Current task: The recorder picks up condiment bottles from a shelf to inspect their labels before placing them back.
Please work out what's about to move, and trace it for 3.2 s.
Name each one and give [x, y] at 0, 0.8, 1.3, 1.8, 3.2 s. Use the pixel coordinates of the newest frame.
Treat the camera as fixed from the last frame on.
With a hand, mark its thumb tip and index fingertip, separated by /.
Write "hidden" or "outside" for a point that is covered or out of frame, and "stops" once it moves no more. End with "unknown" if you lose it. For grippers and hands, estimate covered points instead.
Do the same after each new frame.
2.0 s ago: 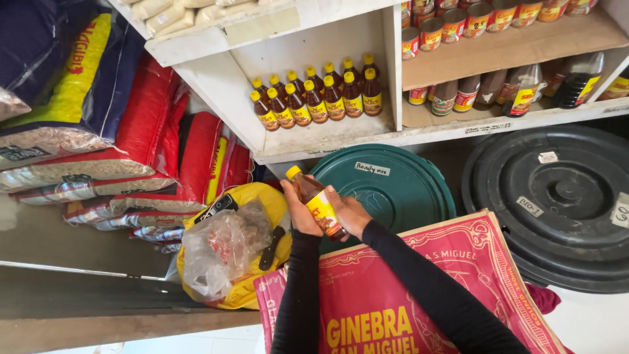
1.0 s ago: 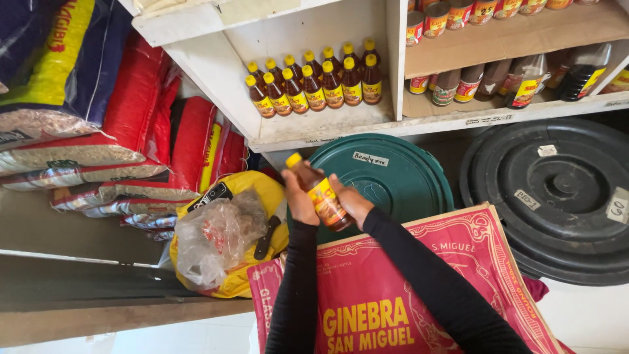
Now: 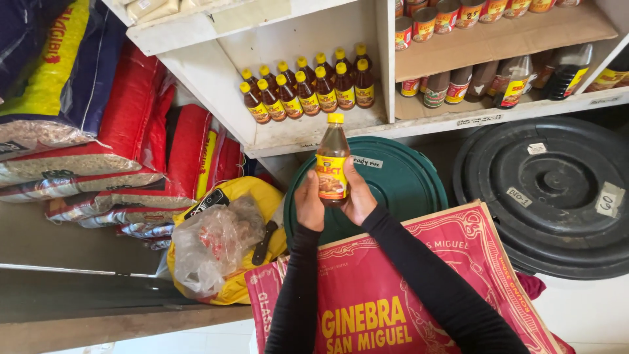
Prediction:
yellow-capped brown sauce bottle: [332, 162] [350, 165] [331, 168] [293, 144] [246, 112]
left hand: [310, 174]/[327, 170] [357, 194]/[335, 164] [354, 201]/[341, 184] [318, 171]/[307, 163] [264, 132]/[256, 127]
right hand: [352, 158]/[324, 160] [350, 157]/[342, 156] [329, 179]/[332, 157] [304, 165]/[310, 150] [265, 135]/[274, 126]

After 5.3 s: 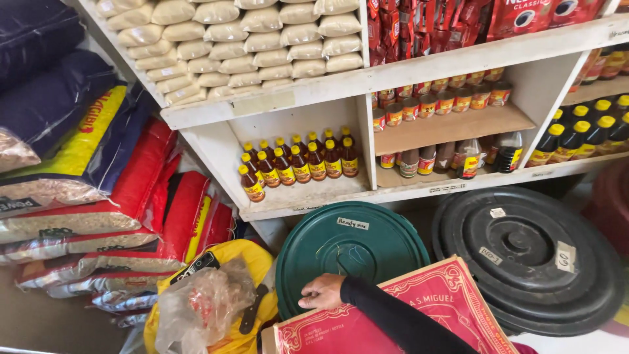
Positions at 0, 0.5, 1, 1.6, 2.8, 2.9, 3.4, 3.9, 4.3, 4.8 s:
yellow-capped brown sauce bottle: hidden hidden hidden [313, 241] [321, 236] [323, 233] [318, 230] [312, 235] [297, 222] [266, 189]
right hand: [300, 304]/[304, 295] [299, 304]/[302, 294] [297, 281]/[293, 277] [328, 235]/[310, 249] [339, 232]/[327, 233] [341, 231]/[328, 233] [337, 231]/[325, 230] [326, 235]/[323, 234] [320, 235]/[319, 232] [285, 208]/[286, 205]

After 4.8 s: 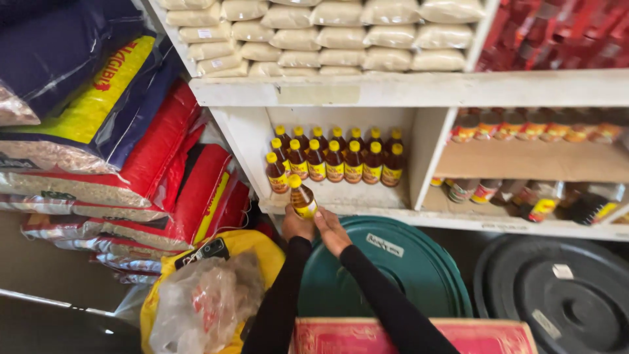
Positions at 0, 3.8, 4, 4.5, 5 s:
yellow-capped brown sauce bottle: [303, 199] [302, 173] stops
yellow-capped brown sauce bottle: hidden hidden outside [382, 273] [373, 275]
left hand: [316, 210]/[297, 206] outside outside [381, 293]/[371, 276] [361, 292]/[359, 265]
right hand: [317, 214]/[318, 208] outside/[323, 351] [318, 346]/[318, 312] [371, 292]/[396, 260] [389, 274]/[365, 267]

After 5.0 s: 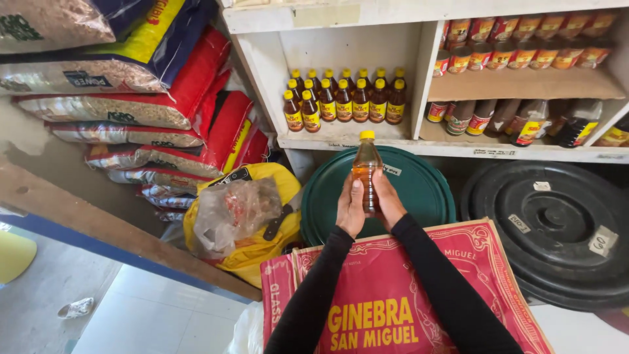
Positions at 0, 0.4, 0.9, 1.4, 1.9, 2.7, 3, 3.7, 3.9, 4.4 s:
yellow-capped brown sauce bottle: [368, 174] [362, 170] [374, 174] [379, 175] [381, 183] [366, 166] [344, 144] [330, 112] [330, 115] [330, 117]
left hand: [357, 182]/[357, 169] [372, 186]/[352, 167] [357, 181]/[367, 175] [354, 180]/[365, 174] [352, 184]/[375, 188] [376, 199]/[359, 180] [359, 169]/[338, 160] [339, 131]/[323, 126] [340, 135]/[325, 132] [337, 140]/[325, 141]
right hand: [380, 170]/[363, 172] [377, 172]/[363, 171] [377, 170]/[371, 174] [382, 166]/[374, 165] [385, 167]/[377, 166] [349, 166]/[364, 152] [341, 153]/[362, 140] [329, 136]/[341, 129] stops

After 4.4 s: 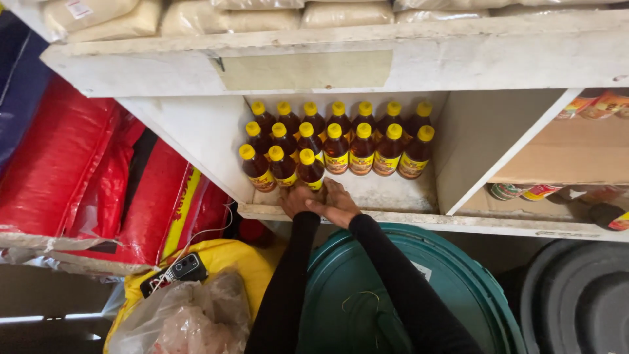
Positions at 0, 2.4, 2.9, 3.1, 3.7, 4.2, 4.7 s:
yellow-capped brown sauce bottle: hidden hidden hidden hidden outside [335, 341] [352, 340]
right hand: [306, 203]/[329, 177] outside outside outside outside outside/[339, 336] [378, 311]/[341, 323]

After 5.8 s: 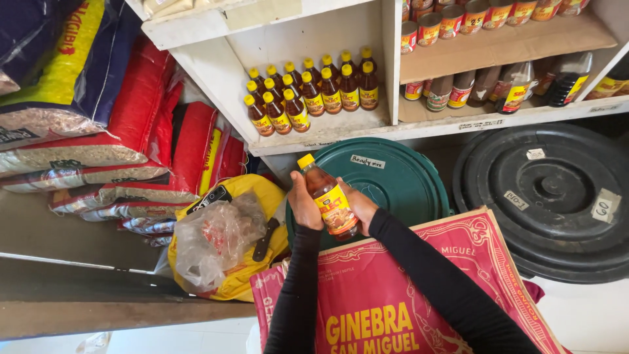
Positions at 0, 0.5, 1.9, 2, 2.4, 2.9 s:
yellow-capped brown sauce bottle: [329, 199] [347, 166] [316, 166] [306, 154] [306, 126] [308, 118]
left hand: [290, 175]/[317, 176] [347, 186]/[328, 171] [340, 174]/[325, 165] [330, 161]/[313, 154] [322, 132]/[300, 130] [316, 130]/[301, 127]
right hand: [340, 178]/[322, 195] [367, 160]/[338, 162] [355, 162]/[347, 166] [350, 157]/[346, 160] [319, 137]/[321, 134] [314, 129]/[321, 126]

